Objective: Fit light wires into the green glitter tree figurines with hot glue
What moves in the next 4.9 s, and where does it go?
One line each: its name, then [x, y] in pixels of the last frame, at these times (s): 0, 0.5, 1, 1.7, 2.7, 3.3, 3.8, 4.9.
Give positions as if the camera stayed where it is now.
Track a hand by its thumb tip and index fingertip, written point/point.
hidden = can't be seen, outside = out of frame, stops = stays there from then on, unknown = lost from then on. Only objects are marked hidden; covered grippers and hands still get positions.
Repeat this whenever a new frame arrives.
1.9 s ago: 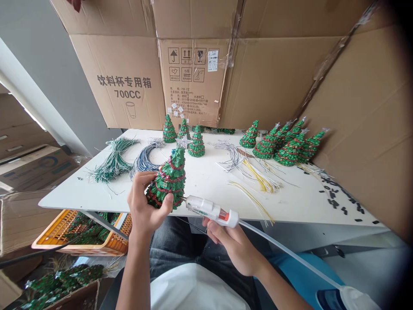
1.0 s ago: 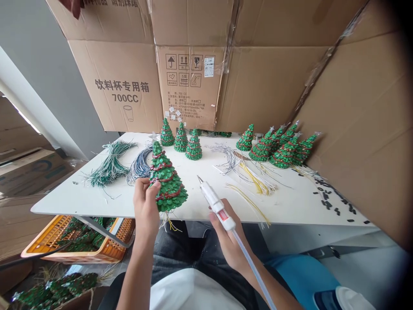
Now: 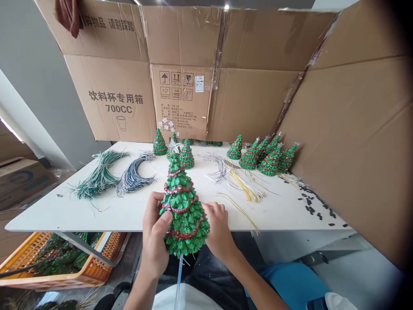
green glitter tree figurine with star: [181, 209] [189, 211] [200, 214] [192, 217] stops
left hand: [168, 208]/[169, 205] [183, 213]/[180, 207] [198, 225]/[188, 207] [195, 235]/[177, 212] [197, 241]/[179, 213] [195, 240]/[177, 214] [197, 239]/[180, 216] [191, 237]/[177, 218]
right hand: [202, 218]/[197, 205] [219, 207]/[214, 208] [215, 233]/[216, 219] [221, 256]/[211, 249] [222, 265]/[209, 249] [223, 265]/[208, 249] [222, 266]/[205, 249] [219, 268]/[203, 247]

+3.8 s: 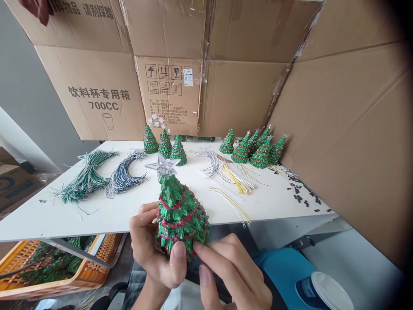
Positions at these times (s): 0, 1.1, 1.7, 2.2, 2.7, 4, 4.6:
green glitter tree figurine with star: [180, 216] [178, 216] [175, 214] [185, 213] [193, 215] [182, 211] [194, 199]
left hand: [184, 236]/[165, 214] [178, 235]/[164, 216] [168, 229]/[160, 215] [168, 210]/[176, 205] [184, 213]/[184, 211] [162, 197]/[170, 198] [179, 203]/[185, 192]
right hand: [210, 260]/[192, 245] [208, 262]/[190, 243] [207, 274]/[190, 253] [218, 228]/[209, 222] [219, 227]/[211, 233] [202, 239]/[199, 204] [190, 243]/[206, 200]

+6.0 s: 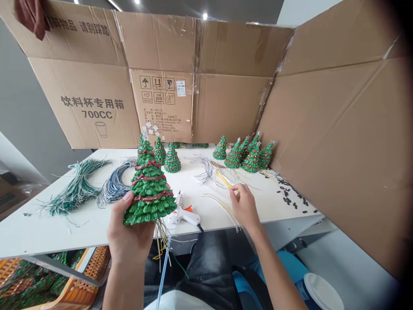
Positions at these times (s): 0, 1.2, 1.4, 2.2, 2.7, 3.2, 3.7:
green glitter tree figurine with star: [149, 187] [199, 202] [201, 202] [198, 201] [196, 200] [198, 200] [183, 189]
yellow and white light wire: [225, 181] [234, 204] [238, 203] [283, 235] [264, 269] [262, 254] [235, 250]
left hand: [135, 190]/[140, 187] [196, 200]/[193, 196] [199, 201]/[195, 196] [195, 201]/[191, 196] [194, 200]/[191, 194] [196, 201]/[192, 196] [177, 193]/[177, 197]
right hand: [226, 188]/[229, 190] [242, 196]/[242, 194] [237, 201]/[239, 199] [232, 218]/[228, 215] [233, 240]/[217, 233] [221, 224]/[210, 226] [199, 236]/[207, 229]

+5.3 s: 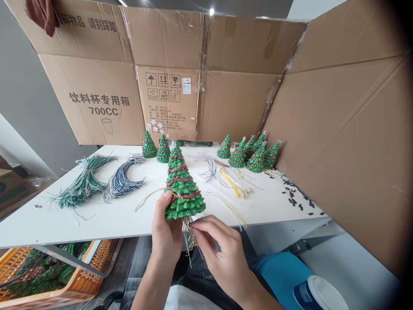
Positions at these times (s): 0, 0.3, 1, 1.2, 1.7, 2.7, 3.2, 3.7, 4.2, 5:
green glitter tree figurine with star: [181, 186] [181, 187] [187, 188] [193, 191] [202, 196] [192, 194] [188, 191] [208, 196] [206, 201] [204, 200]
yellow and white light wire: [161, 191] [179, 190] [182, 200] [189, 202] [213, 206] hidden hidden hidden hidden hidden
left hand: [171, 189]/[174, 191] [170, 189]/[175, 192] [178, 191]/[179, 193] [183, 193]/[190, 196] [194, 197]/[198, 199] [182, 192]/[193, 197] [176, 192]/[188, 194] [198, 194]/[206, 197] [203, 200]/[207, 199] [202, 205]/[203, 201]
right hand: [196, 229]/[187, 232] [191, 246]/[187, 257] [199, 226]/[194, 222] [202, 223]/[200, 220] [211, 220]/[208, 234] [203, 224]/[201, 237] [202, 230]/[199, 237] [215, 217]/[218, 238] [214, 217]/[218, 239] [210, 218]/[218, 235]

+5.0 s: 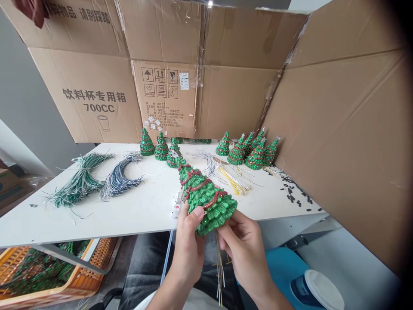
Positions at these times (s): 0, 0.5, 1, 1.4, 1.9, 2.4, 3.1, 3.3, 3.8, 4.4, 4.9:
green glitter tree figurine with star: [204, 197] [204, 197] [206, 200] [209, 202] [210, 204] [210, 203] [212, 204] stops
left hand: [202, 203]/[203, 198] [203, 202]/[202, 200] [202, 204]/[204, 205] [210, 218]/[208, 208] [203, 212]/[200, 207] [198, 215]/[196, 197] [205, 224]/[196, 199] [205, 221]/[200, 198] [210, 218]/[207, 198] [194, 218]/[204, 206] [204, 221]/[205, 199]
right hand: [211, 216]/[218, 233] [213, 215]/[213, 230] [210, 218]/[215, 236] [207, 223]/[219, 245] [211, 231]/[210, 244] [206, 230]/[212, 249] [204, 231]/[215, 251] [205, 234]/[213, 250] [210, 227]/[210, 250] [210, 231]/[209, 255] [201, 235]/[213, 253]

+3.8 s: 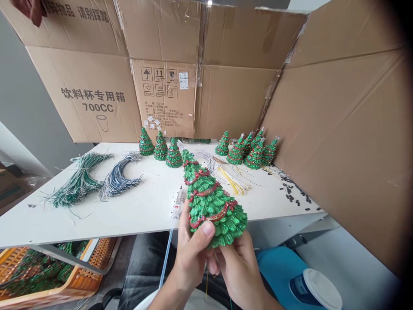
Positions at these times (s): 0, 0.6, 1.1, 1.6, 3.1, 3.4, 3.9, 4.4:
left hand: [209, 217]/[207, 197] [193, 217]/[204, 206] [203, 220]/[205, 198] [205, 218]/[204, 201] [209, 214]/[205, 202] [206, 211]/[203, 198] [215, 212]/[213, 190] [213, 225]/[193, 187]
right hand: [210, 226]/[209, 249] [209, 231]/[209, 254] [201, 235]/[212, 252] [202, 233]/[209, 256] [206, 226]/[221, 248] [204, 221]/[222, 245] [215, 213]/[226, 236] [214, 223]/[220, 241]

